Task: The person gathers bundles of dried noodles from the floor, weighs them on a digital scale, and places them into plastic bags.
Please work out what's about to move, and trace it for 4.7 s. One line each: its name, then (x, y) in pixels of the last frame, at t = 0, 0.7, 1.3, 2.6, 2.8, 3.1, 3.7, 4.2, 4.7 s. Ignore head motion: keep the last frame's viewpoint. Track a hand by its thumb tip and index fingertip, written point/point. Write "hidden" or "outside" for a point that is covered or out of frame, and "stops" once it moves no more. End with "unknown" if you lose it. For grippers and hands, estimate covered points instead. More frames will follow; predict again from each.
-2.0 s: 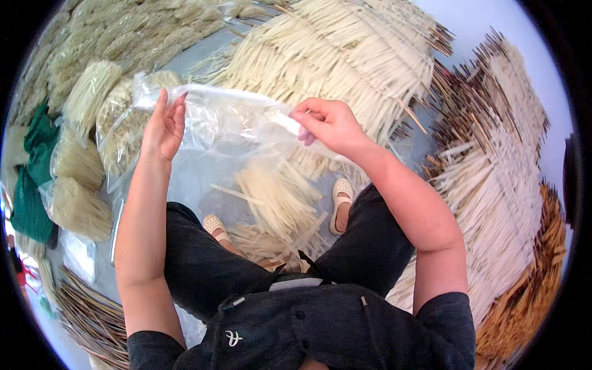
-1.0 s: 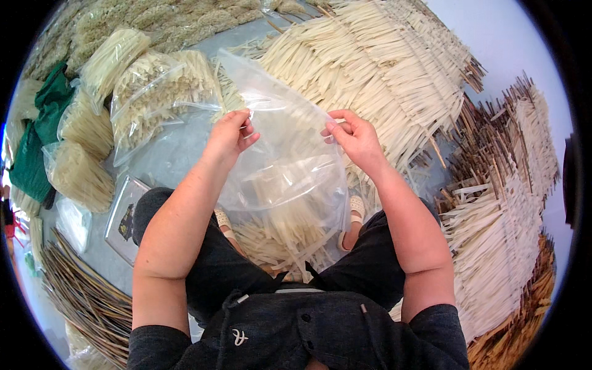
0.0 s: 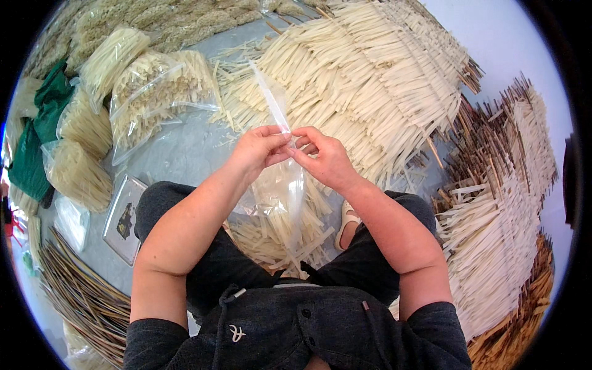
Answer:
clear plastic bag: (280, 171) (290, 164) (269, 143) (287, 149) (268, 145) (257, 152) (293, 141) (277, 146) (276, 138)
left hand: (285, 130)/(285, 134) (303, 153)/(290, 154) (224, 96)/(220, 99) (283, 126)/(287, 125) (258, 108)/(261, 109) (223, 99)/(226, 103) (264, 130)/(262, 128) (219, 113)/(218, 113) (227, 104)/(225, 107)
right hand: (292, 150)/(295, 137) (319, 132)/(322, 137) (324, 127)/(321, 131) (290, 169)/(297, 156) (288, 174)/(291, 166) (300, 215)/(301, 212) (351, 113)/(367, 98) (359, 108)/(362, 111) (357, 104)/(364, 96)

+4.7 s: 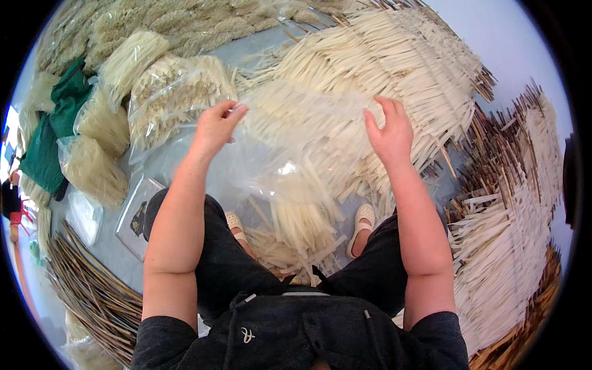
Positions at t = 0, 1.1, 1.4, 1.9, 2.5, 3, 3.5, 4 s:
clear plastic bag: (291, 143) (235, 144) (206, 124) (229, 131) (230, 137) (229, 148) stops
large bundle of flat dried noodles: (303, 215) (303, 215) (303, 215) (303, 215) (303, 215) (303, 215) (303, 215) (277, 227)
single flat noodle strip: (259, 213) (259, 213) (259, 213) (259, 213) (282, 197) (273, 164) (273, 164) hidden
left hand: (244, 108)/(242, 111) (207, 94)/(211, 88) (165, 91)/(172, 81) (221, 163)/(225, 162) (214, 177)/(216, 176) (245, 224)/(249, 210) (262, 209)/(262, 212) (264, 217)/(270, 222)
right hand: (371, 111)/(377, 103) (272, 165)/(273, 156) (259, 146)/(263, 121) (267, 207)/(264, 203) (295, 213)/(289, 198) (287, 212)/(311, 187) (304, 204)/(319, 179) (265, 233)/(278, 197)

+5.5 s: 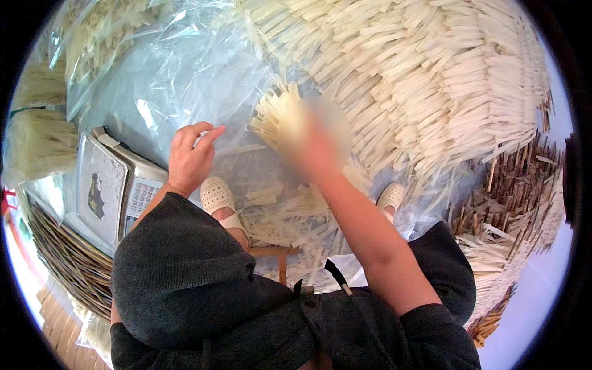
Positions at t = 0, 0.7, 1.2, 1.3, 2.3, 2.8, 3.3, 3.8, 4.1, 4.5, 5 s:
clear plastic bag: (194, 74) (197, 79) (204, 88) (192, 92) (192, 92) (192, 92) (192, 92) (202, 81) (199, 86) (212, 85) (207, 92)
large bundle of flat dried noodles: (305, 139) (304, 141) (318, 146) (312, 146) (291, 149) (267, 163) (277, 170) (265, 165) (270, 143) (253, 137) (240, 140)
left hand: (210, 145)/(222, 130) (194, 133)/(196, 124) (215, 143)/(216, 129) (248, 169)/(251, 155) (270, 189)/(275, 174) (238, 193)/(243, 188) (207, 137)/(209, 126) (197, 111)/(200, 96) (227, 136)/(229, 111) (206, 164)/(194, 154) (164, 111)/(165, 108)
right hand: (292, 150)/(312, 110) (301, 153)/(315, 120) (318, 151)/(325, 126) (312, 153)/(318, 127) (297, 177)/(298, 150) (278, 180)/(280, 157) (296, 191)/(295, 162) (280, 180)/(273, 152) (274, 148)/(273, 126) (255, 144)/(258, 119) (253, 155)/(252, 127)

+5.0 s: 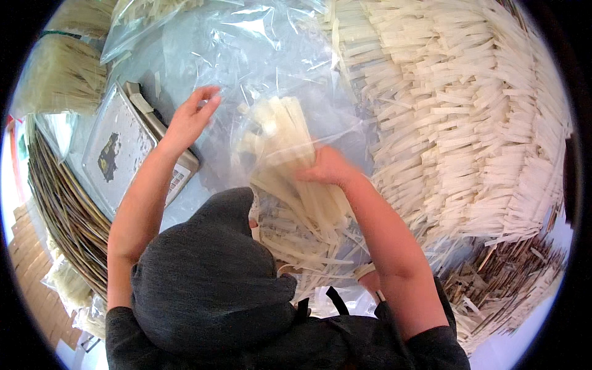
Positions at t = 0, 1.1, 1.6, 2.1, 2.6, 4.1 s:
clear plastic bag: (268, 92) (263, 83) (258, 86) (246, 91) (260, 101) (224, 108)
large bundle of flat dried noodles: (291, 162) (274, 133) (286, 119) (284, 135) (283, 135) (278, 160)
left hand: (218, 98)/(218, 93) (230, 137)/(234, 135) (231, 168)/(233, 169) (221, 150)/(223, 147) (312, 203)/(326, 193) (206, 255)/(205, 246)
right hand: (297, 178)/(301, 145) (263, 137)/(276, 102) (271, 163)/(268, 146) (331, 164)/(339, 145) (282, 188)/(279, 160) (333, 254)/(333, 244)

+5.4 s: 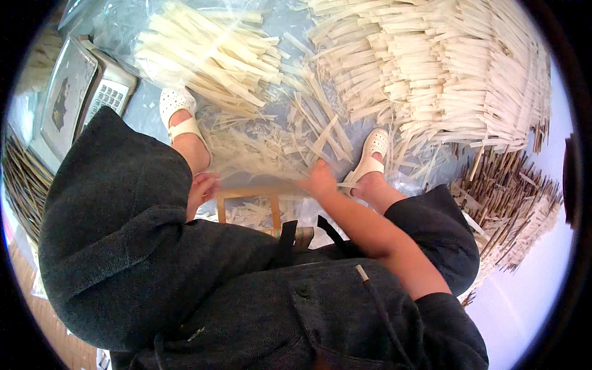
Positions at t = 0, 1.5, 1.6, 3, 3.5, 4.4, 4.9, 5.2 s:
small handful of flat dried noodles: (319, 125) (306, 103) (307, 100) (353, 64) (345, 42) (342, 89) (328, 98) (332, 97)
left hand: (213, 179)/(218, 177) (185, 175)/(189, 174) (179, 173)/(183, 173) (417, 130)/(398, 118) (510, 161)/(466, 117) (469, 215)/(460, 184) (466, 204)/(456, 165) (469, 227)/(463, 184)
right hand: (298, 183)/(317, 167) (309, 128)/(330, 104) (310, 128)/(328, 109) (473, 119)/(453, 94) (432, 127)/(449, 86) (508, 62)/(489, 36) (497, 76)/(453, 34) (509, 68)/(449, 35)

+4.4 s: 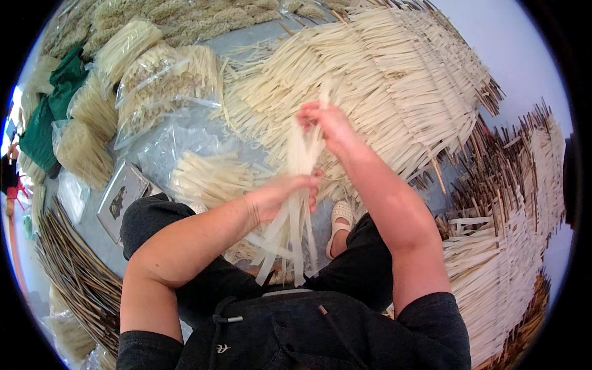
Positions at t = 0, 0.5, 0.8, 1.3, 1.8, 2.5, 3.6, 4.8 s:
clear plastic bag: (183, 153) (183, 153) (183, 153) (183, 153) (183, 153) (183, 153) (184, 144) (214, 137)
small handful of flat dried noodles: (298, 190) (287, 200) (285, 198) (279, 191) (228, 151) (258, 137) (213, 173) hidden
left hand: (315, 179)/(319, 175) (307, 175)/(315, 171) (309, 180)/(317, 173) (301, 180)/(307, 169) (218, 111)/(218, 108) (209, 175)/(208, 160) (216, 176)/(217, 169) (215, 159)/(219, 154)
right hand: (304, 105)/(303, 101) (277, 123)/(275, 123) (270, 118)/(269, 126) (275, 105)/(271, 96) (229, 167)/(232, 121) (257, 152)/(260, 138) (203, 194)/(199, 178) (407, 187)/(413, 182)

